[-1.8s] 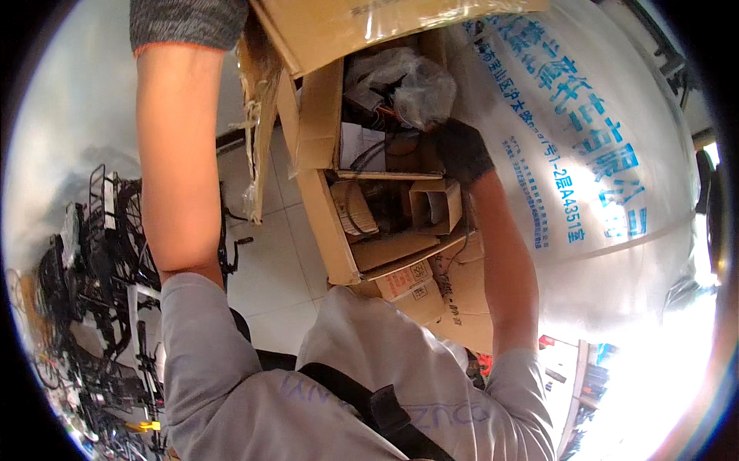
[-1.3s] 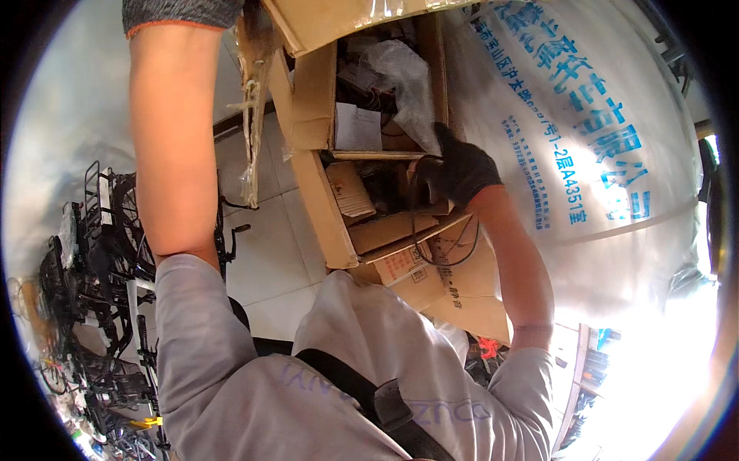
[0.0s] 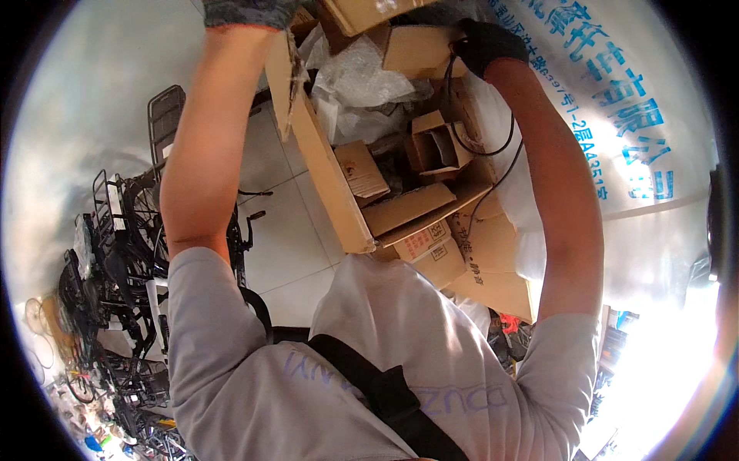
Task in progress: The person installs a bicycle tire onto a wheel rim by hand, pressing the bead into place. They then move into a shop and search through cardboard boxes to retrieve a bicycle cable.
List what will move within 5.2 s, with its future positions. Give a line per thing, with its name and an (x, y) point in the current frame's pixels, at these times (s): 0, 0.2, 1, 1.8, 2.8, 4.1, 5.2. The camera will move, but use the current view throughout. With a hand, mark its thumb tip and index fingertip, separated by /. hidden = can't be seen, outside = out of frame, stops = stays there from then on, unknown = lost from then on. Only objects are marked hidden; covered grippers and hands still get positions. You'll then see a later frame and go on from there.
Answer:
looped black cable: (479, 138) (478, 141) (489, 232) (447, 235) (436, 246) stops
open cardboard parts box: (410, 46) (406, 55) (437, 86) stops
large taped cardboard box: (369, 12) (373, 30) hidden hidden hidden hidden hidden
small clear bag with coiled part: hidden hidden hidden hidden hidden (413, 142) (379, 107)
right hand: (458, 42)/(463, 23) (452, 53)/(460, 34) (512, 240)/(504, 230) (417, 251)/(422, 241) (362, 157)/(369, 146) (445, 133)/(429, 119) (454, 114)/(446, 94)

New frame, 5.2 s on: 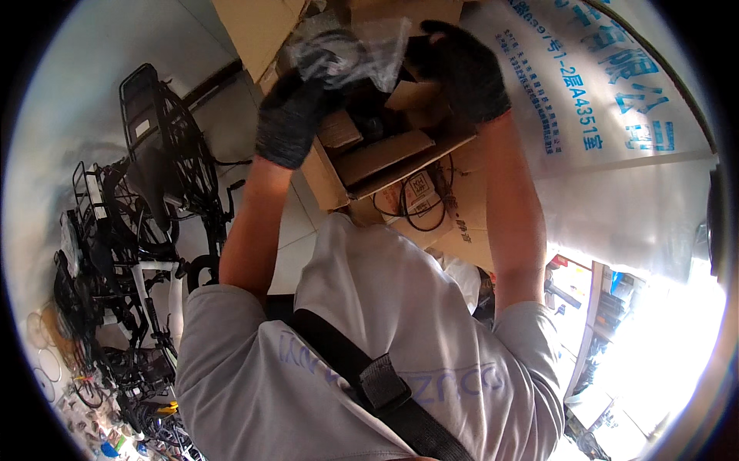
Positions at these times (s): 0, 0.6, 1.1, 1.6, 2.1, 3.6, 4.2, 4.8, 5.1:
small clear bag with coiled part: (349, 53) (272, 73) (277, 76) (281, 74) (269, 87) (302, 78) (320, 74) (325, 88) (365, 127)
clear zip bag with black cables: hidden hidden hidden hidden hidden (357, 122) (360, 120) (385, 117) (466, 125)
small open cardboard insert: (418, 95) (399, 85) (411, 80) (408, 81) (397, 75) stops
left hand: (332, 97)/(327, 70) (255, 102)/(265, 85) (254, 107)/(266, 91) (258, 106)/(266, 89) (246, 116)/(257, 101) (312, 124)/(311, 98) (284, 111)/(305, 91) (313, 117)/(312, 109) (356, 120)/(357, 108)
right hand: (431, 57)/(422, 38) (424, 107)/(416, 81) (445, 105)/(431, 83) (364, 118)/(360, 97) (391, 107)/(376, 91) (371, 111)/(375, 93) (378, 120)/(377, 103) (415, 110)/(410, 95) (490, 147)/(494, 130)

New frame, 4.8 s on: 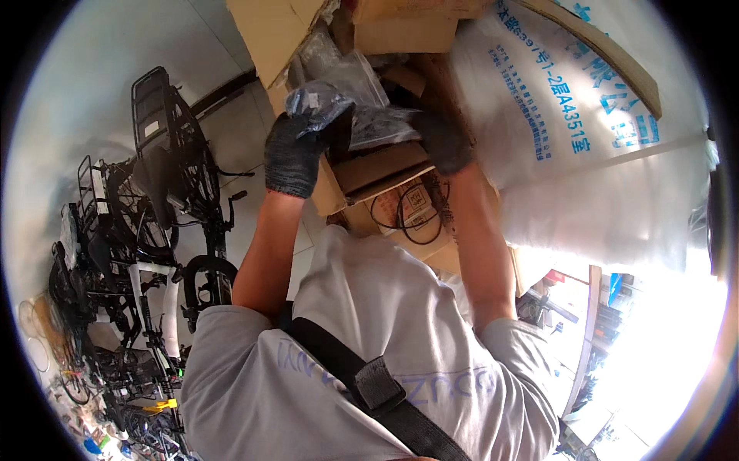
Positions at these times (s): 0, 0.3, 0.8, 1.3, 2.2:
small clear bag with coiled part: (326, 98) (362, 134) hidden hidden hidden
clear zip bag with black cables: (381, 127) (456, 130) (454, 168) (462, 189) (453, 198)
left hand: (314, 124)/(313, 117) (353, 126)/(355, 117) (413, 146)/(417, 129) (416, 172)/(427, 156) (406, 179)/(418, 162)
right hand: (410, 120)/(405, 106) (480, 151)/(483, 135) (485, 199)/(511, 168) (499, 204)/(499, 195) (496, 215)/(498, 206)

